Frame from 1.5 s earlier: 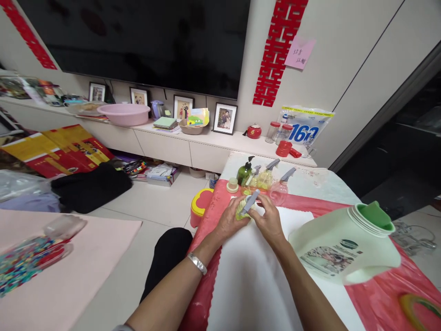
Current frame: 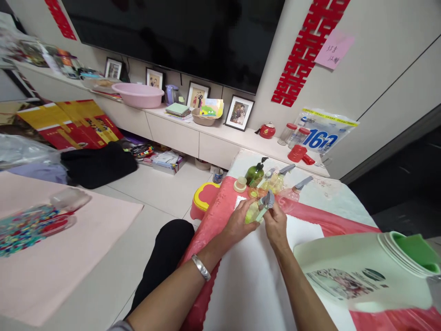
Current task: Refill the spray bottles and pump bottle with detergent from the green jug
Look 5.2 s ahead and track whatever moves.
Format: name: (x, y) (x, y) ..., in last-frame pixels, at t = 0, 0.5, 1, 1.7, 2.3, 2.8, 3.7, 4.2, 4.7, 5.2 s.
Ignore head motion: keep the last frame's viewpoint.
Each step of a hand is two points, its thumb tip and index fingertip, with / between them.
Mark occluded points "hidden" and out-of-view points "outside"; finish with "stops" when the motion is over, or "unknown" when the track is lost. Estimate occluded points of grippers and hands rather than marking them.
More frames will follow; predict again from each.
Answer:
left hand: (257, 223)/(258, 199) (257, 228)/(250, 199) (242, 254)/(237, 242) (267, 298)/outside (269, 301)/outside (265, 297)/outside (268, 297)/outside (267, 294)/outside (272, 297)/outside (268, 293)/outside
right hand: (261, 206)/(260, 204) (258, 212)/(260, 197) (279, 255)/(275, 242) (337, 326)/outside (340, 329)/outside outside (339, 328)/outside (338, 327)/outside (337, 325)/outside (331, 320)/outside

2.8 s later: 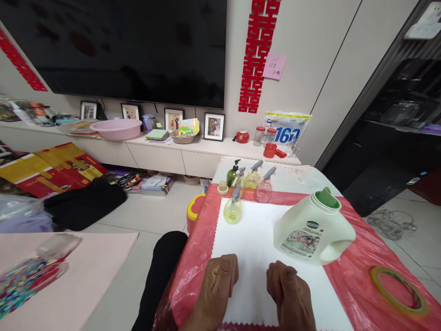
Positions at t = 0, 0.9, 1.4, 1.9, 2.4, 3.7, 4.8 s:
left hand: (227, 254)/(228, 292) (230, 254)/(232, 292) (231, 254)/(232, 293) (233, 254)/(235, 294) (233, 254)/(235, 293) (227, 239)/(230, 275) (244, 214)/(240, 199)
right hand: (285, 264)/(281, 299) (280, 261)/(276, 297) (280, 261)/(277, 297) (280, 261)/(277, 297) (278, 259)/(274, 295) (275, 253)/(274, 286) (239, 205)/(242, 198)

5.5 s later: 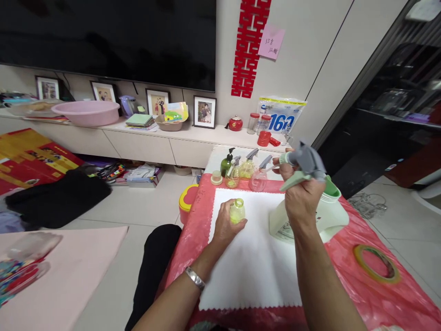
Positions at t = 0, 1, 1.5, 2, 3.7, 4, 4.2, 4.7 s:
pale green detergent jug: (321, 213) (321, 213) (307, 215) (306, 215) hidden hidden hidden hidden
grey trigger spray head with tube: (305, 163) (238, 251) stops
left hand: (243, 220)/(236, 201) (241, 216)/(229, 197) stops
right hand: (284, 163)/(282, 154) (296, 234)/(294, 236) (329, 221)/(328, 220) (336, 217)/(335, 207) unknown

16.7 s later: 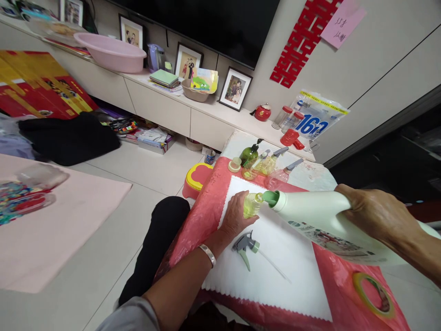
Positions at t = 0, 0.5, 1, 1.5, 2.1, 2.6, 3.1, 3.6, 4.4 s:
pale green detergent jug: (331, 220) (328, 215) (326, 211) (323, 207) (309, 207) (314, 208) (328, 214) stops
grey trigger spray head with tube: (246, 244) (246, 244) (246, 244) (246, 244) (246, 244) (246, 244) (246, 244) (255, 243) (304, 187)

